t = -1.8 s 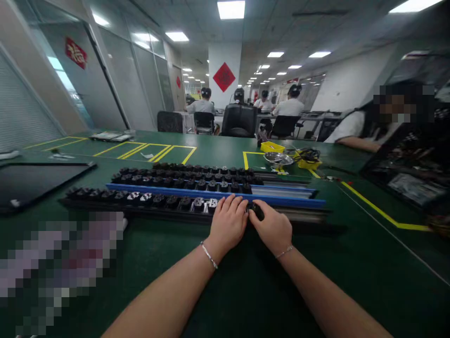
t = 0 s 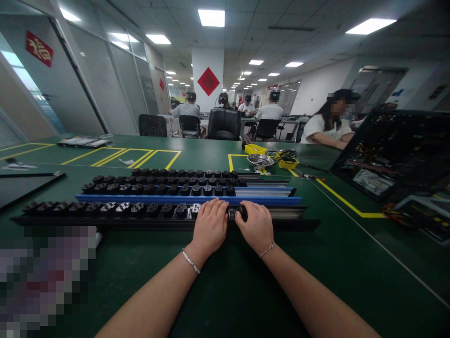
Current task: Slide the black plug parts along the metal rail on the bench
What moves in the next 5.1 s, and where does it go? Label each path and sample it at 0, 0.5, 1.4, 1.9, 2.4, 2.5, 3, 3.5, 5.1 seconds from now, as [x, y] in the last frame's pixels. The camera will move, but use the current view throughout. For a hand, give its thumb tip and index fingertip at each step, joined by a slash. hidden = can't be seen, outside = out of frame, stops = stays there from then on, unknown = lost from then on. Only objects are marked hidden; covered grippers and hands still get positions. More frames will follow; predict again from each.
black plug part: [232, 213] [232, 213] [233, 212] [233, 212] [226, 212] [226, 212] [224, 208] stops

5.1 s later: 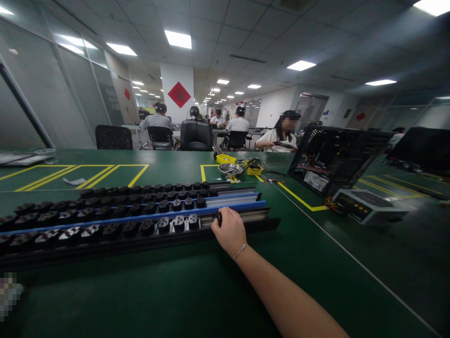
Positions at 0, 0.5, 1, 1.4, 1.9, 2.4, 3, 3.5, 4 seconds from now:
right hand: [218, 220]/[217, 217] [219, 218]/[218, 216] [219, 217]/[219, 215] [220, 215]/[221, 212] stops

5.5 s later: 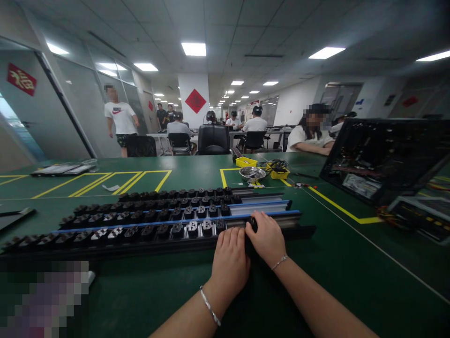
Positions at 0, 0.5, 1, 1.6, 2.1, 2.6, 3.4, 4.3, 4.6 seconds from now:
black plug part: [252, 223] [254, 223] [255, 223] [256, 222] [257, 223] [258, 222] [259, 223] stops

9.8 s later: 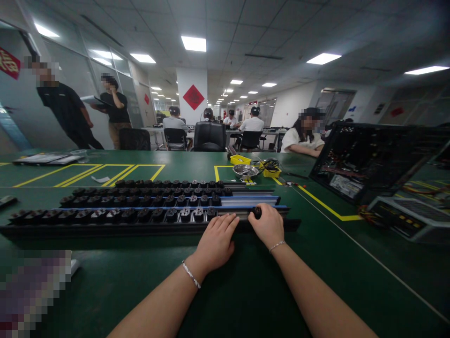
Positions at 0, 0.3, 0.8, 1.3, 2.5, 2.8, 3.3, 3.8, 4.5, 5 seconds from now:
black plug part: [257, 212] [258, 212] [258, 212] [261, 211] [263, 212] [263, 212] [263, 211] [264, 211] stops
right hand: [254, 213]/[256, 210] [255, 213]/[256, 210] [255, 212]/[257, 210] [257, 212]/[259, 209] [260, 212]/[262, 209] [260, 213]/[262, 211] [261, 213]/[261, 208] [262, 213]/[262, 210] [264, 213]/[264, 204] [264, 213]/[266, 203]

